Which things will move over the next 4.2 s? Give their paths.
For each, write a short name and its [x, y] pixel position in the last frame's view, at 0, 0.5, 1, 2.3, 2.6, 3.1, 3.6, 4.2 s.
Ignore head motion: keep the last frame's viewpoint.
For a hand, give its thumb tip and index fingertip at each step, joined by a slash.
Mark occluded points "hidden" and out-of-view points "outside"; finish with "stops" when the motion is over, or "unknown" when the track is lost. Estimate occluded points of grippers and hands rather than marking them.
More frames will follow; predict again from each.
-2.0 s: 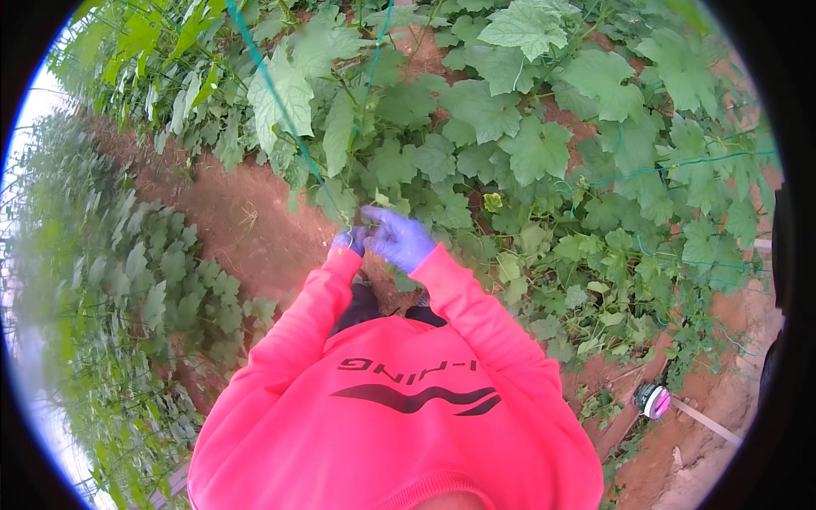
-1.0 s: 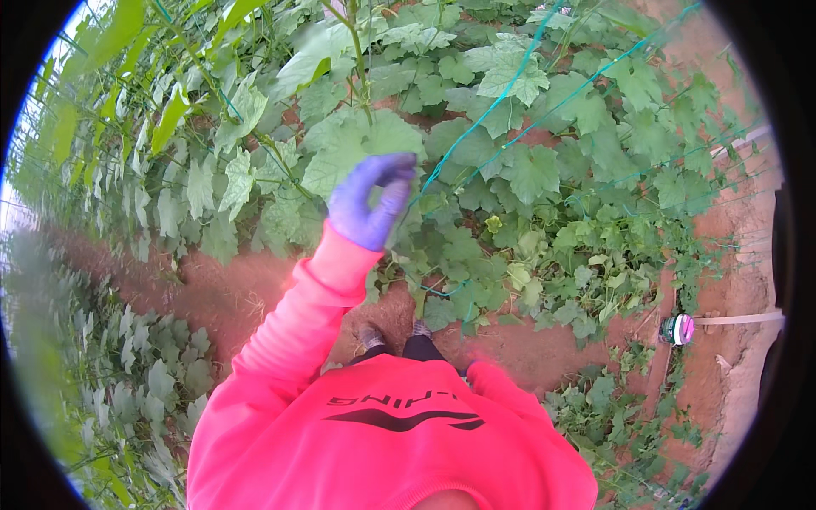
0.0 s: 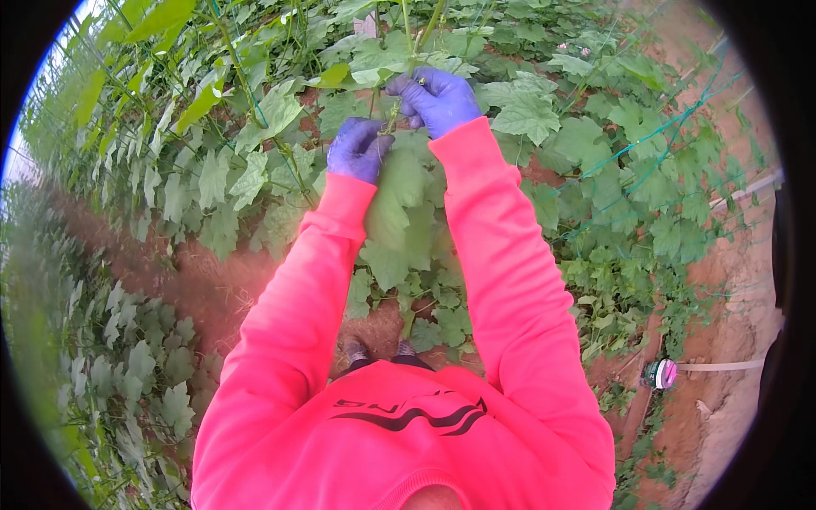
leafy gourd vine: [400, 96] [411, 108] [400, 100] [368, 102] [360, 106] [344, 125] [337, 135] [347, 142]
left hand: [386, 139]/[382, 131] [374, 198]/[369, 191] [370, 153]/[375, 143] [362, 54]/[384, 71] [368, 66]/[374, 65] [351, 71]/[367, 85] [323, 67]/[342, 77] [348, 81]/[360, 90]
right hand: [397, 79]/[393, 88] [405, 52]/[406, 64] [397, 83]/[398, 95] [414, 75]/[410, 65] [408, 178]/[416, 170] [367, 195]/[370, 184] [371, 193]/[369, 194] [420, 217]/[425, 218]

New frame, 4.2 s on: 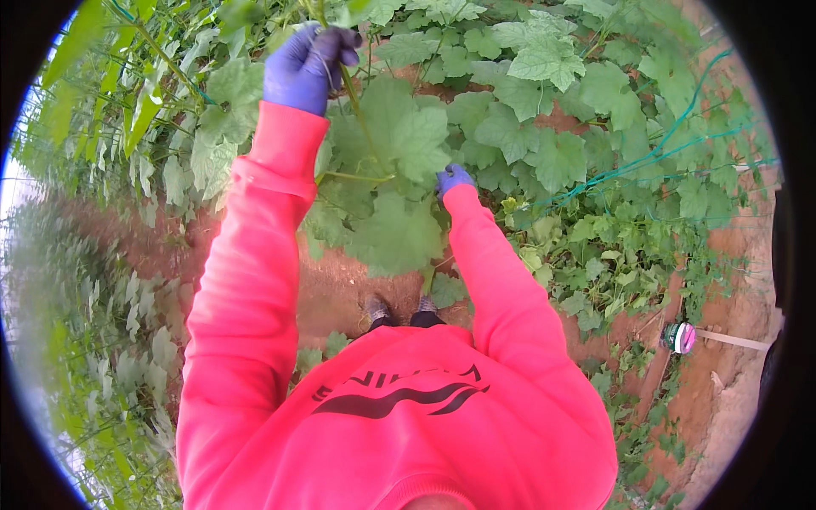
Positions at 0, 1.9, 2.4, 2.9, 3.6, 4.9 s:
leafy gourd vine: [351, 96] [398, 152] [394, 155] [389, 167] [399, 161] [369, 230]
left hand: [338, 28]/[356, 36] [387, 198]/[385, 196] [388, 201]/[383, 190] [375, 193]/[380, 186] [355, 190]/[350, 171] [366, 233]/[364, 225]
right hand: [440, 170]/[445, 171] [424, 180]/[425, 175] [387, 168]/[384, 162] [384, 179]/[379, 172] [389, 184]/[389, 175] [589, 236]/[590, 221]

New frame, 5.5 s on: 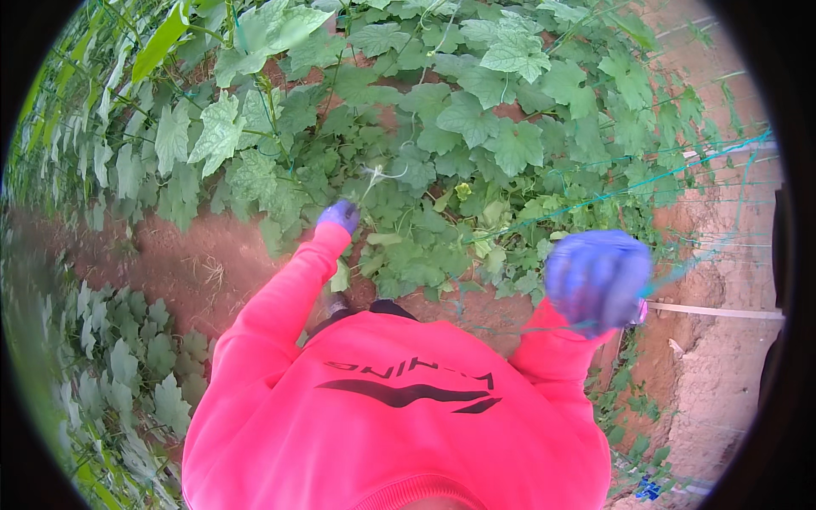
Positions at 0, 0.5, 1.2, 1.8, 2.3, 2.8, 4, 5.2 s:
leafy gourd vine: [361, 201] [404, 215] [395, 220] [398, 223] [399, 203] [587, 141] [501, 17] [501, 17]
leafy gourd vine: [261, 87] [261, 87] [261, 87] [261, 87] [261, 87] hidden [269, 50] [223, 57]
teal support twine: [650, 287] [455, 148] [448, 142] [445, 153] [414, 134] [613, 187] [350, 96] [350, 96]
teal support twine: [240, 36] [240, 36] [240, 36] [240, 36] hidden hidden [262, 19] [217, 45]
left hand: [357, 212]/[351, 209] [392, 222]/[389, 209] [370, 219]/[372, 210] [378, 230]/[384, 216] [382, 223]/[383, 224] outside [303, 95]/[307, 93] [264, 118]/[267, 130]
right hand: [635, 320]/[603, 333] [384, 225]/[383, 235] [386, 210]/[384, 204] [375, 234]/[377, 223] [428, 240]/[434, 239] [526, 122]/[519, 119] [269, 148]/[273, 141] [271, 128]/[277, 103]

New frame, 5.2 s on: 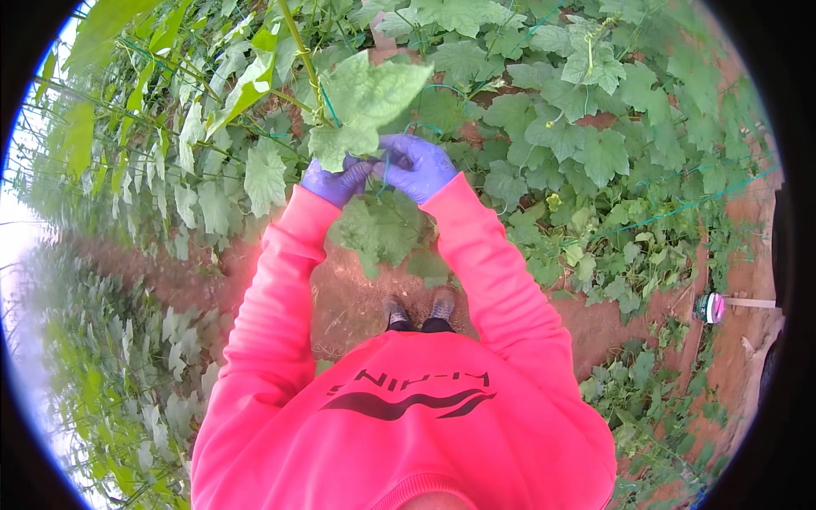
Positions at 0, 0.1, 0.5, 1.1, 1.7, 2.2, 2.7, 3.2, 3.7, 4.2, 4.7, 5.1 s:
leafy gourd vine: [319, 108] [323, 101] [292, 110] [345, 78] [344, 110] [347, 131] [326, 180] [331, 193] [339, 190] [364, 168] [364, 186] [357, 187]
teal support twine: [330, 110] [330, 106] [299, 125] [350, 85] [352, 99] [355, 143] [286, 120] [299, 136] [284, 142] [326, 118] [321, 125] [328, 137]
left hand: [367, 161]/[371, 172] [368, 165]/[365, 169] [345, 180]/[345, 162] [315, 68]/[314, 52] [336, 49]/[341, 57] [338, 86]/[349, 91] [361, 238]/[368, 237] [346, 210]/[355, 212] [360, 204]/[367, 202] [377, 179]/[371, 183] [381, 195]/[379, 202] [382, 243]/[378, 235]
right hand: [376, 171]/[376, 143] [373, 170]/[373, 143] [351, 178]/[348, 152] [383, 151]/[388, 132] [402, 223]/[402, 204] [373, 213]/[374, 209] [425, 295]/[429, 295] [377, 254]/[376, 255] [405, 252]/[402, 259] [387, 204]/[389, 200] [380, 226]/[384, 219] [364, 202]/[367, 188]

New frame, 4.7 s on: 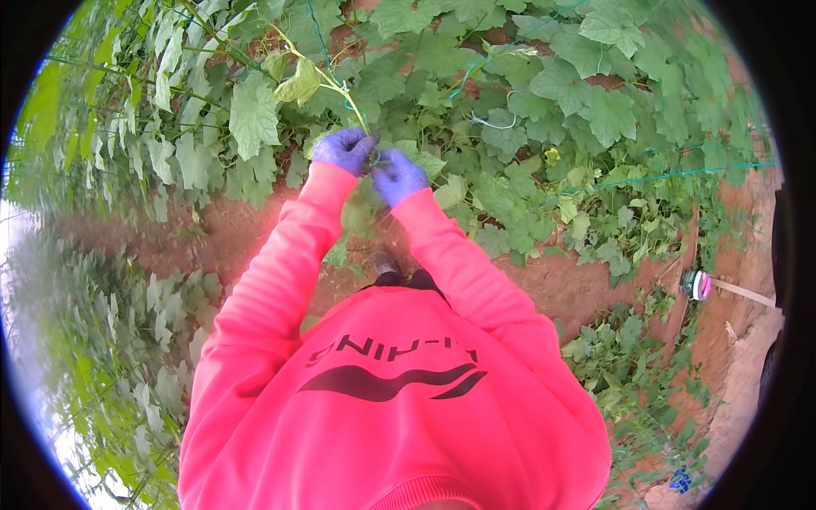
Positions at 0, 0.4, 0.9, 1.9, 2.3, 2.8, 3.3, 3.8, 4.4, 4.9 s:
leafy gourd vine: [362, 125] [356, 126] [340, 107] [384, 118] [383, 126] [373, 118] [386, 112] [362, 145] [378, 167] [383, 162]
teal support twine: [323, 45] [338, 56] [351, 53] [346, 56] [370, 55] [361, 38] [365, 46] [375, 41] [388, 35] [398, 39]
left hand: [378, 137]/[375, 144] [378, 190]/[373, 182] [323, 96]/[332, 94] [362, 152]/[375, 162] [373, 185]/[378, 181] [377, 138]/[369, 137] [387, 147]/[388, 145] [360, 163]/[356, 160] [355, 173]/[358, 160] [363, 178]/[363, 167]
right hand: [375, 172]/[380, 164] [360, 144]/[363, 130] [363, 158]/[364, 148] [369, 135]/[369, 140] [371, 145]/[370, 147] [384, 140]/[386, 135] [360, 164]/[352, 147] [414, 172]/[411, 177] [389, 176]/[392, 172] [379, 161]/[376, 157]

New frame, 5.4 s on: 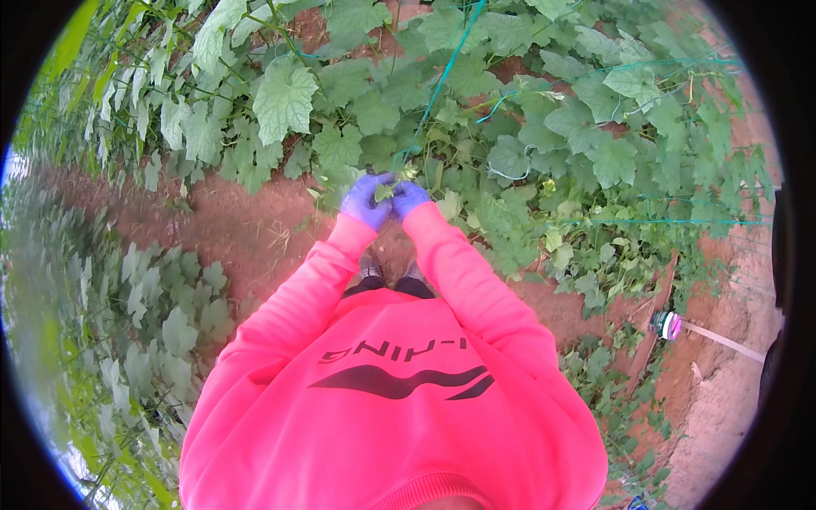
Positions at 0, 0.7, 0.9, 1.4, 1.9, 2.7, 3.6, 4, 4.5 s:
leafy gourd vine: [393, 185] [426, 88] [409, 67] [408, 108] [391, 129] [428, 174] [403, 134] hidden hidden
teal support twine: [446, 74] [371, 94] [300, 53] [448, 53] [435, 27] [514, 65] [643, 48] stops
leafy gourd vine: hidden hidden hidden [292, 40] [292, 40] [292, 40] [292, 40] [312, 21] [264, 31]
left hand: [387, 196]/[387, 178] [397, 41]/[420, 49] outside [404, 136]/[410, 126] [399, 159]/[400, 148] [420, 188]/[430, 181] [323, 107]/[327, 93] [317, 56]/[308, 46] [293, 70]/[303, 68]
right hand: [386, 200]/[390, 198] [332, 213]/[340, 197] [352, 161]/[360, 159] [420, 177]/[432, 162] [400, 212]/[402, 215] [410, 224]/[410, 229] [464, 178]/[460, 178] [386, 179]/[381, 181] [362, 109]/[363, 102]

